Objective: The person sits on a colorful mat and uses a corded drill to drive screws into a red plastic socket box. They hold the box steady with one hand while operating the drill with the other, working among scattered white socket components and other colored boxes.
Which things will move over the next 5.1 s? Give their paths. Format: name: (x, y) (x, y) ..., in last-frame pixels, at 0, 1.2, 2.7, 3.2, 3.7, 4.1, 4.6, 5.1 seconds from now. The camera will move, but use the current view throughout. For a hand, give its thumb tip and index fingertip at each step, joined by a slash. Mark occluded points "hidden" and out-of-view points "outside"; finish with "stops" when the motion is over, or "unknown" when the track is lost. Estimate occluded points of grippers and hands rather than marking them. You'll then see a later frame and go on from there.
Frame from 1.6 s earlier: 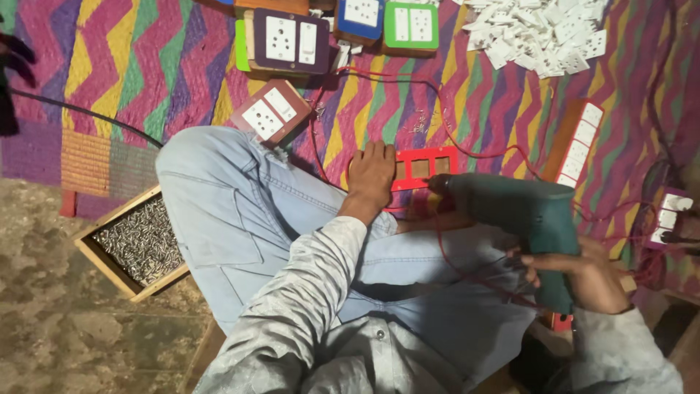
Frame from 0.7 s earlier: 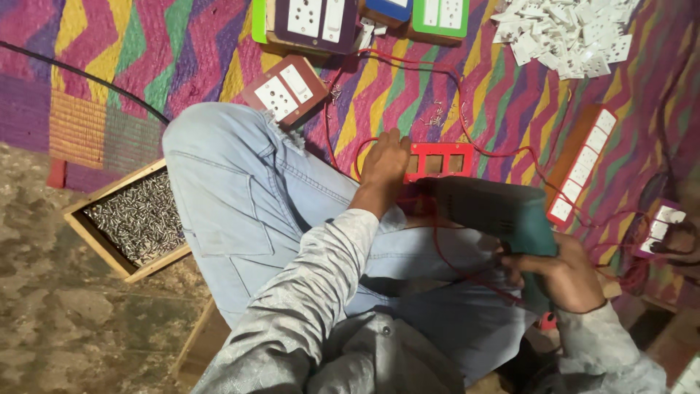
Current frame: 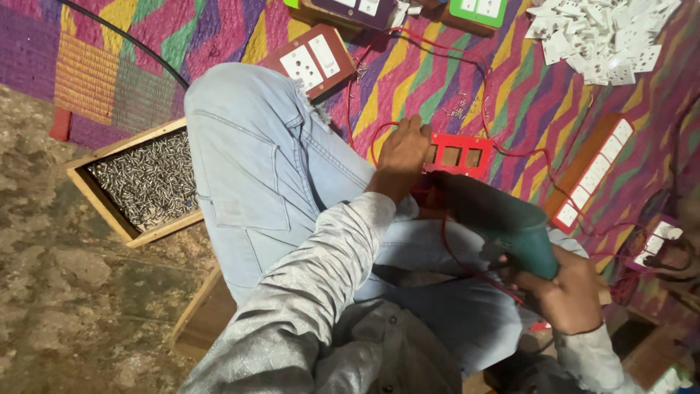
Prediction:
teal corded drill: (503, 222) (500, 214) (572, 212) stops
red three-slot socket box: (448, 156) (449, 151) (448, 157) (455, 160) (459, 159) (455, 161) (415, 149) (415, 145)
left hand: (416, 149)/(422, 134) (426, 140)/(425, 137) (424, 165)/(426, 166) (425, 173)/(431, 170) (465, 157)/(450, 156) (436, 185)/(446, 130) (390, 149)/(395, 124) (413, 159)/(425, 129)
right hand: (520, 276)/(511, 257) (532, 252)/(532, 221) (564, 241)/(563, 233) (566, 239)/(564, 231) (568, 238)/(569, 229) (567, 240)/(564, 232) stops

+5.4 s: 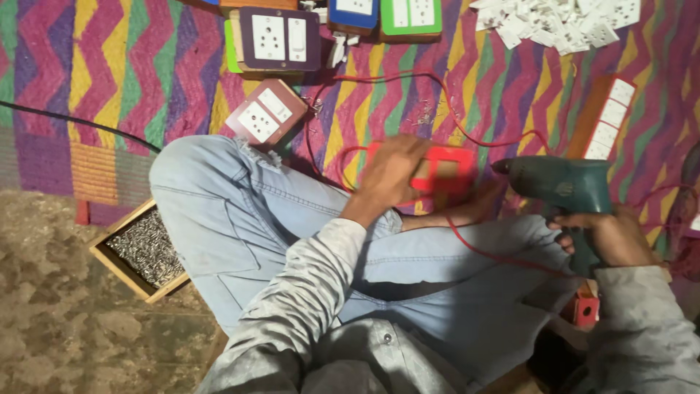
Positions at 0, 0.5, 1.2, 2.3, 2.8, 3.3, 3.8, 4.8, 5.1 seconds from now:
teal corded drill: (562, 188) (563, 186) (560, 189) (506, 208) (502, 203) (501, 202) (499, 203) (490, 189) (499, 183)
red three-slot socket box: (424, 171) (440, 183) (388, 163) (387, 159) (386, 158) stops
left hand: (419, 190)/(430, 147) (436, 194)/(448, 159) (387, 170)/(394, 140) (396, 161)/(401, 126) (396, 162)/(401, 125) (396, 166)/(401, 127) (396, 163)/(401, 126) (398, 153)/(401, 125) (403, 162)/(402, 132)
right hand: (566, 219)/(559, 214) (565, 217)/(559, 212) (560, 219)/(556, 215) (531, 255)/(517, 246) (523, 254)/(509, 239) (519, 251)/(507, 240) (518, 252)/(506, 240) (520, 227)/(525, 207) (532, 225)/(533, 208)

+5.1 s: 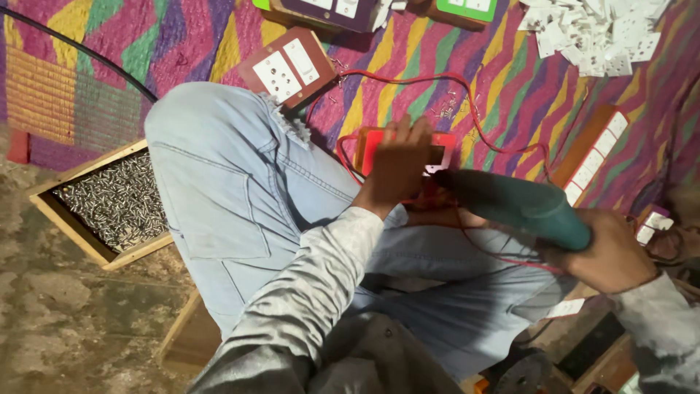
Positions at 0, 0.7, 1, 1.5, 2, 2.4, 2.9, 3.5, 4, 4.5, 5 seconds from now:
teal corded drill: (516, 206) (506, 214) (504, 214) (502, 213) (504, 210) (504, 209) (503, 208) (502, 207) (497, 227) hidden hidden
left hand: (417, 160)/(424, 130) (563, 231)/(542, 213) (557, 234)/(544, 214) (556, 237)/(543, 214) (558, 229)/(539, 213) (554, 233)/(539, 212) (554, 237)/(539, 214) (553, 233)/(539, 212) (529, 237)/(523, 187) (388, 172)/(392, 107) (398, 144)/(395, 126)
right hand: (542, 254)/(543, 236) (532, 267)/(549, 261) (522, 278)/(533, 262) (517, 279)/(532, 267) (522, 275)/(534, 258) (521, 274)/(537, 264) (522, 272)/(536, 261) (523, 270)/(534, 262) (485, 249)/(484, 244) unknown

